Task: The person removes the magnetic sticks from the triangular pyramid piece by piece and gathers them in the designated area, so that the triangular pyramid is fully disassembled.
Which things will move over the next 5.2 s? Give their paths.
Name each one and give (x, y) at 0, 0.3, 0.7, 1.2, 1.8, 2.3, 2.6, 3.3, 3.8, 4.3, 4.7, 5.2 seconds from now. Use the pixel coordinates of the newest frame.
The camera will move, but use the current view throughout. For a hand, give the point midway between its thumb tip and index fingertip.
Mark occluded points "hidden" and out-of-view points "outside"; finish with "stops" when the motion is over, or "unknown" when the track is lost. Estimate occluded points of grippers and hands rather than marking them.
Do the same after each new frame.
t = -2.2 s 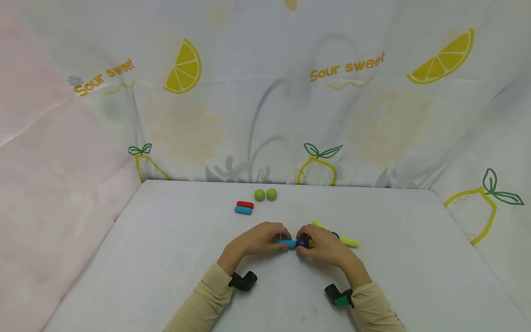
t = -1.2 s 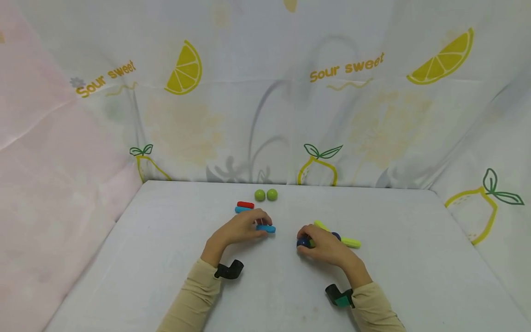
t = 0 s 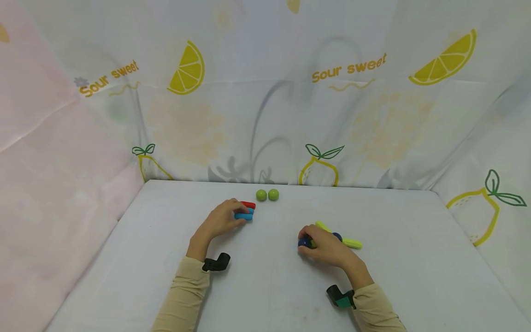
dark blue magnetic ball: (304, 243) (304, 243) (304, 243) (303, 244) (304, 244) (303, 242) (302, 241) (301, 241) (300, 242) (299, 243) (296, 241) (288, 228)
left hand: (243, 219) (240, 218) (241, 218) (241, 218) (275, 225) (300, 244) (299, 244) (297, 243) (297, 244) (296, 246) (293, 243) (283, 230)

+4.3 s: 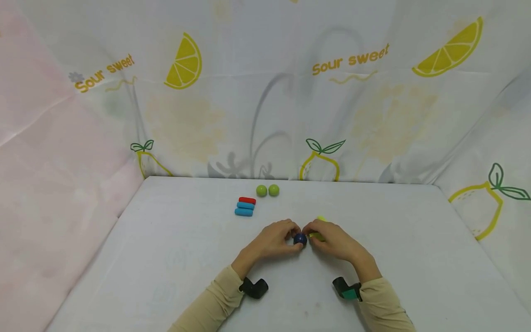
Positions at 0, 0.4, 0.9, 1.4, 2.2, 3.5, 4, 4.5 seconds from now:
dark blue magnetic ball: (300, 239) (297, 237) (288, 224) (263, 202) (246, 191) stops
yellow-green magnetic stick: (322, 219) (323, 219) (324, 219) (323, 219) (322, 220) (322, 220) (319, 220) (308, 224)
yellow-green magnetic stick: hidden hidden hidden (358, 241) (356, 241) (354, 241) (352, 239) (343, 237)
left hand: (296, 242) (294, 239) (284, 226) (259, 203) (243, 191) (245, 190) (253, 182) (301, 226)
right hand: (302, 238) (303, 238) (303, 239) (304, 239) (303, 241) (303, 242) (298, 241) (291, 245)

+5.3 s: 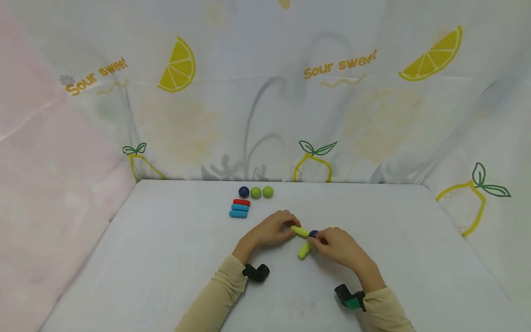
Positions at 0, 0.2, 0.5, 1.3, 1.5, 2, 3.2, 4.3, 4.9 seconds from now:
dark blue magnetic ball: (314, 234) (313, 232) (310, 228) (307, 231) (308, 235) (309, 238) (308, 238) (300, 243) (304, 239)
yellow-green magnetic stick: (300, 231) (297, 229) (296, 228) (292, 234) (292, 235) (293, 239) (291, 240) (284, 240) (289, 241)
yellow-green magnetic stick: (327, 228) (324, 227) (320, 220) (314, 220) (317, 224) hidden hidden (308, 231) (308, 227)
yellow-green magnetic stick: (304, 250) (305, 246) (308, 243) (320, 239) (319, 245) hidden (317, 241) (322, 243) (316, 243)
left hand: (293, 231) (291, 230) (294, 230) (290, 236) (290, 237) (291, 241) (290, 241) (283, 241) (287, 243)
right hand: (309, 248) (307, 252) (305, 251) (319, 243) (315, 240) (299, 240) (297, 241) (310, 244) (302, 244)

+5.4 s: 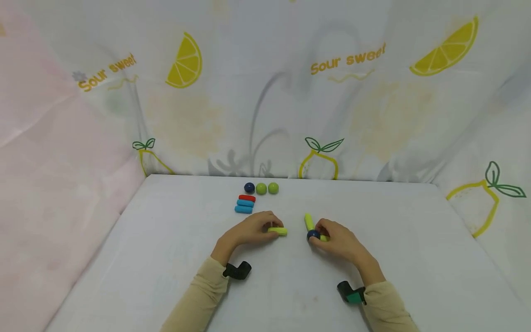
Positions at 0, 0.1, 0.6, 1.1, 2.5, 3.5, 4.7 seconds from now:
yellow-green magnetic stick: (278, 231) (273, 230) (246, 220) (243, 216) stops
yellow-green magnetic stick: (309, 222) (308, 223) (303, 225) (302, 227) (301, 231) (298, 233) (297, 236)
left hand: (276, 233) (271, 232) (243, 223) (239, 218) (300, 233) (298, 236) (297, 238)

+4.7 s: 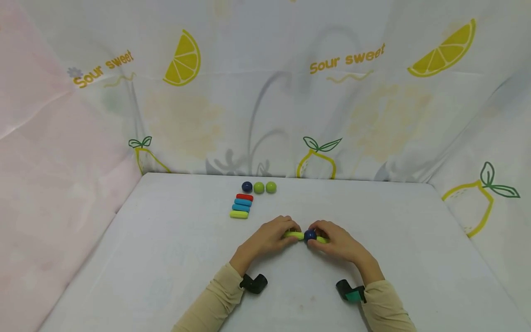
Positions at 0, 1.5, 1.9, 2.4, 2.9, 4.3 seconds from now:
dark blue magnetic ball: (310, 236) (311, 237) (310, 237) (307, 239) (306, 237) (289, 187)
yellow-green magnetic stick: (295, 235) (238, 220) stops
left hand: (295, 238) (236, 223) (260, 226) (305, 245) (306, 240) (288, 189)

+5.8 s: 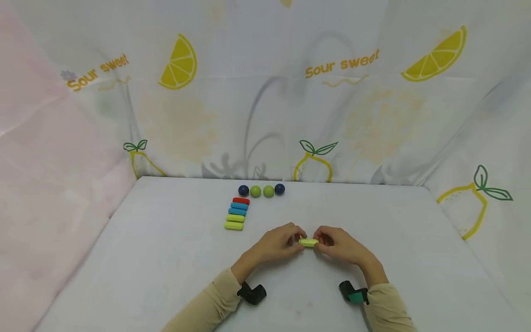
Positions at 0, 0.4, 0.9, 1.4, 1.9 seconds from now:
yellow-green magnetic stick: (308, 243) (304, 244) (275, 238) (238, 231) (231, 233)
left hand: (300, 245) (296, 246) (267, 240) (229, 233) (221, 236)

